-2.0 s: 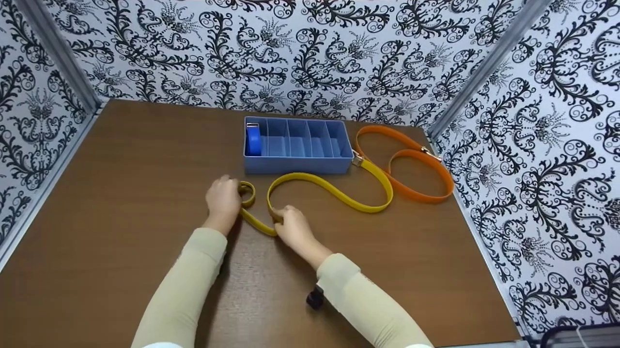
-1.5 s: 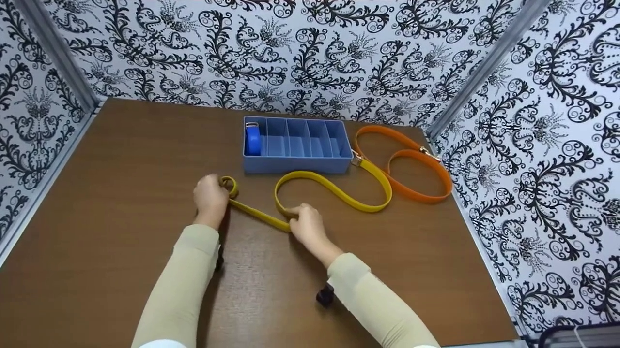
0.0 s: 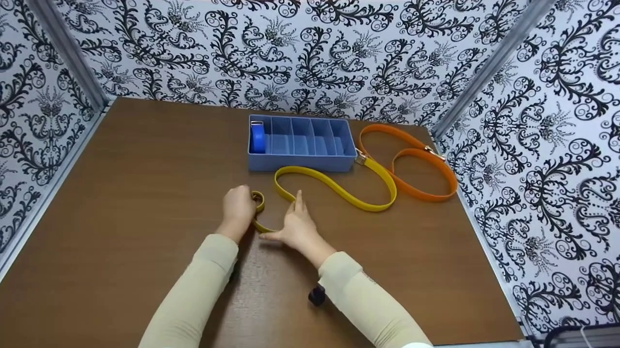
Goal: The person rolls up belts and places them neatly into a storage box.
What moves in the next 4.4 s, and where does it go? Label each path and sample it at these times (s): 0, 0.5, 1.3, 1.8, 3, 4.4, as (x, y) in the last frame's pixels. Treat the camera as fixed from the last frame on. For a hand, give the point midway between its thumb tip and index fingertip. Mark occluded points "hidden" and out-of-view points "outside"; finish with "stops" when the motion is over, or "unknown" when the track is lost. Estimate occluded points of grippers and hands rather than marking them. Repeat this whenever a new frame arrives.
left hand: (252, 204) (261, 209) (272, 209) stops
right hand: (280, 221) (284, 222) (287, 213) (276, 215) (267, 223) (276, 216)

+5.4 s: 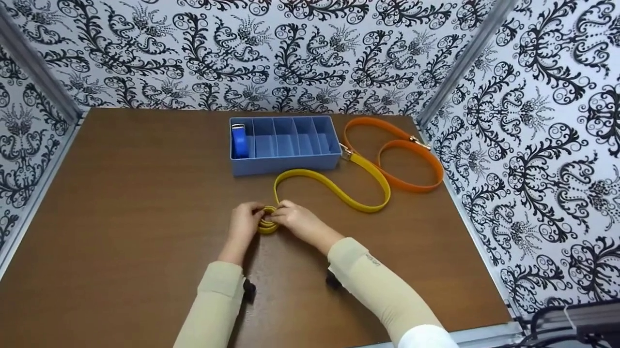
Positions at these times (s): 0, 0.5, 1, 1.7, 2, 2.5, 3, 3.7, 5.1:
yellow belt: (318, 176) (321, 177) (322, 192) (332, 211) (326, 204) (327, 211) (328, 208) (340, 221) (333, 223)

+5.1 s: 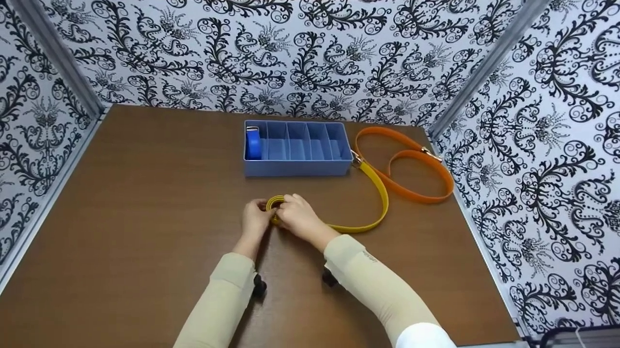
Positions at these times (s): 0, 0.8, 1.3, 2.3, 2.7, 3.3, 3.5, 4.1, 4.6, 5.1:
yellow belt: (341, 229) (290, 225) (282, 229) (274, 218) (280, 232) (275, 228) (271, 211) (274, 215) (280, 223) (279, 217)
left hand: (274, 208) (286, 215) (283, 214) (272, 209) (282, 215) (278, 208) (271, 206) (275, 207) stops
right hand: (281, 220) (296, 215) (291, 225) (279, 229) (291, 230) (281, 225) (280, 226) (279, 229) (289, 228) (286, 230)

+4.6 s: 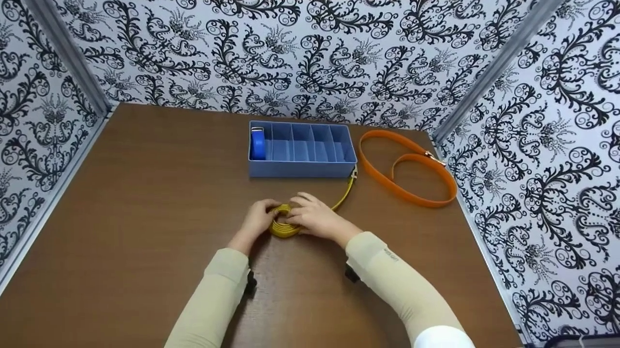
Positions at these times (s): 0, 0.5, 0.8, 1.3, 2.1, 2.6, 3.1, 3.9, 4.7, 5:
yellow belt: (283, 224) (282, 218) (278, 212) (280, 224) (278, 220) (276, 218) (280, 229) (276, 221) (283, 227) (283, 228)

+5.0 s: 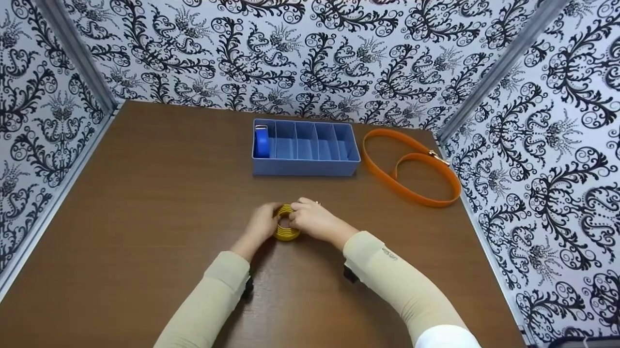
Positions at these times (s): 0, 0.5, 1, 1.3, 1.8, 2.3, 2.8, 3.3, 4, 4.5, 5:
yellow belt: (286, 225) (285, 225) (281, 224) (285, 226) (288, 210) (297, 205) (295, 208) (298, 200) (294, 161) (289, 140) (285, 134)
left hand: (284, 212) (284, 219) (280, 233) (280, 231) (282, 220) (294, 216) (297, 224) (302, 217) (292, 174) (288, 154) (287, 144)
right hand: (295, 225) (295, 227) (291, 230) (291, 224) (299, 203) (298, 192) (294, 198) (298, 190) (296, 155) (310, 165) (311, 171)

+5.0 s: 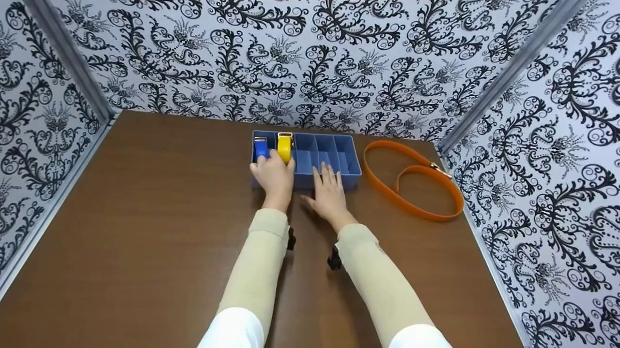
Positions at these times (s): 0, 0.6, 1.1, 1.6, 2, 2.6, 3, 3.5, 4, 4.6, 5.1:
orange belt: (413, 180) (413, 180) (413, 180) (413, 180) (413, 180) (413, 180) (413, 180) (409, 187) (404, 196) (388, 207) (360, 213)
left hand: (286, 158) (289, 165) (291, 165) (290, 162) (298, 166) (301, 196) (301, 209) (301, 227) (308, 241) (312, 233) (296, 226)
right hand: (311, 185) (310, 185) (310, 186) (309, 185) (312, 186) (359, 190) (378, 196) (382, 205) (370, 224) (344, 237) (303, 246)

